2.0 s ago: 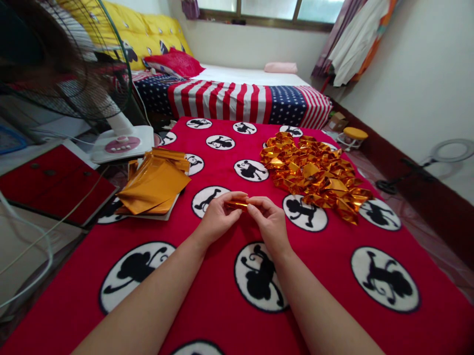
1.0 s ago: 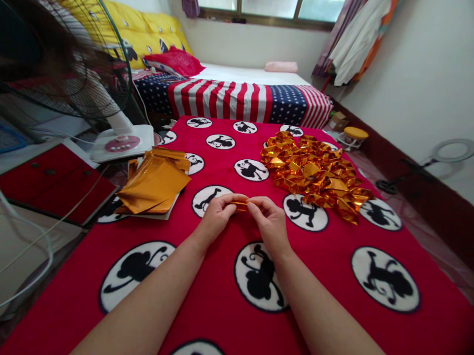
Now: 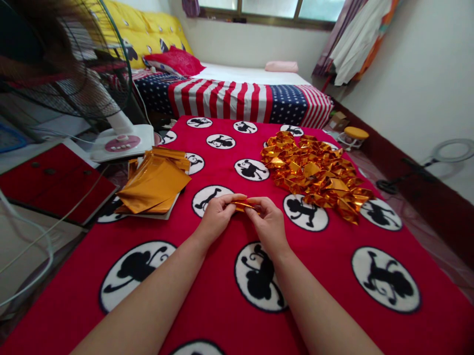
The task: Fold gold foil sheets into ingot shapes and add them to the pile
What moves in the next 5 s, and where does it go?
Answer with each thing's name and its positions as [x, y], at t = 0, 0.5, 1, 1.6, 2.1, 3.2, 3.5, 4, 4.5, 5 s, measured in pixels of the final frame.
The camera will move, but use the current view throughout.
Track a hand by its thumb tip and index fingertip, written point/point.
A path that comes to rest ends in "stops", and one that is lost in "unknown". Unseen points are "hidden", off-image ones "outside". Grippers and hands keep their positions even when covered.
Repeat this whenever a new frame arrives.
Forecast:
left hand: [237, 206]/[247, 198] [237, 206]/[248, 200] [238, 206]/[248, 199] [237, 205]/[242, 202] [233, 205]/[235, 209] [237, 207]/[234, 213] stops

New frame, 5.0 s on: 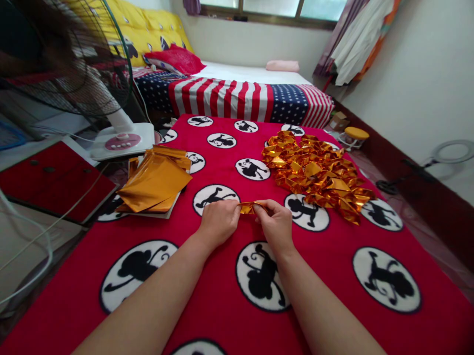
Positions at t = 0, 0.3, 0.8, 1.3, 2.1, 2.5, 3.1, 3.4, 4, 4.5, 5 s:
right hand: [256, 204]/[253, 206] [254, 205]/[251, 208] [252, 204]/[252, 209] [254, 204]/[263, 220] [258, 208]/[263, 221] [257, 209]/[261, 222] [254, 211]/[260, 224] [259, 206]/[266, 221] [257, 208]/[266, 222] [255, 207]/[262, 222] [256, 206]/[261, 221]

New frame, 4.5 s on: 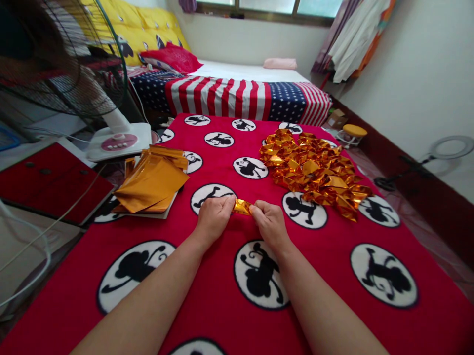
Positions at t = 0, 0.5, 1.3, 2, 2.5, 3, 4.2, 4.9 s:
left hand: [234, 196]/[227, 215] [236, 198]/[228, 216] [235, 197]/[228, 216] [236, 197]/[230, 216] [234, 195]/[230, 212] [234, 194]/[232, 210] [235, 193]/[231, 211] [231, 195]/[230, 206]
right hand: [252, 206]/[260, 220] [253, 205]/[259, 220] [253, 201]/[257, 219] [254, 200]/[257, 217] [253, 201]/[257, 218] [253, 201]/[257, 218] [256, 199]/[259, 216] [260, 194]/[259, 198]

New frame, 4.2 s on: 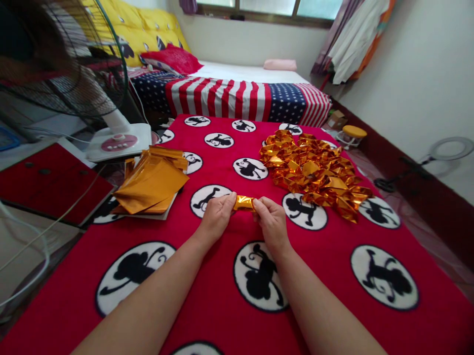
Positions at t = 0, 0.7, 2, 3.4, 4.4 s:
left hand: [235, 193]/[231, 212] [231, 196]/[230, 206] [235, 197]/[234, 205] [236, 197]/[242, 202] [236, 197]/[245, 200]
right hand: [255, 200]/[259, 217] [260, 195]/[259, 199] [254, 200]/[252, 206] stops

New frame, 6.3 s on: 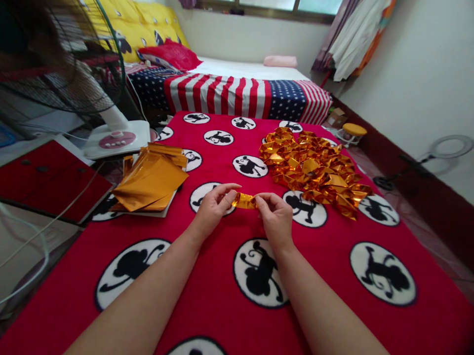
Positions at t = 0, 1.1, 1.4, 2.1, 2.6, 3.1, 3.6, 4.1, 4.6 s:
folded gold foil ingot: [244, 201] [246, 192] [244, 191] [245, 192] [244, 192] [249, 188] [278, 185] [388, 209] [374, 208]
left hand: [239, 193]/[241, 190] [235, 191]/[235, 190] [230, 185]/[234, 188] [234, 193]/[235, 191] [233, 194]/[233, 197] [238, 194]/[235, 188] [237, 192]/[236, 196] stops
right hand: [258, 197]/[255, 200] [259, 195]/[261, 193] [259, 194]/[261, 192] [257, 196]/[258, 195] [259, 198]/[259, 199] [262, 193]/[262, 194] [296, 188]/[294, 191] [405, 212]/[406, 214] unknown

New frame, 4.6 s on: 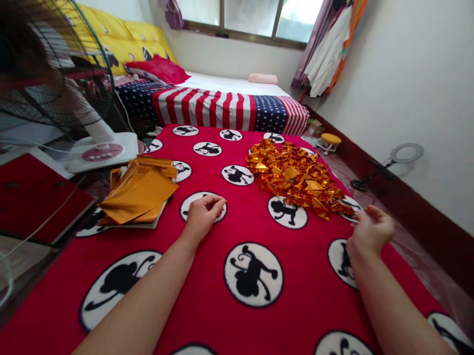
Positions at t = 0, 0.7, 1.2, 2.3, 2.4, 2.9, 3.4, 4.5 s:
flat gold foil sheet: [141, 193] [141, 193] [141, 193] [138, 194] [138, 194] [190, 187] [229, 206] [228, 222]
left hand: [226, 201]/[225, 204] [222, 200]/[223, 203] [178, 194]/[158, 178] [165, 202]/[162, 192] [164, 202]/[163, 193] [186, 194]/[190, 193] [216, 215]/[211, 218] [221, 223]/[221, 198]

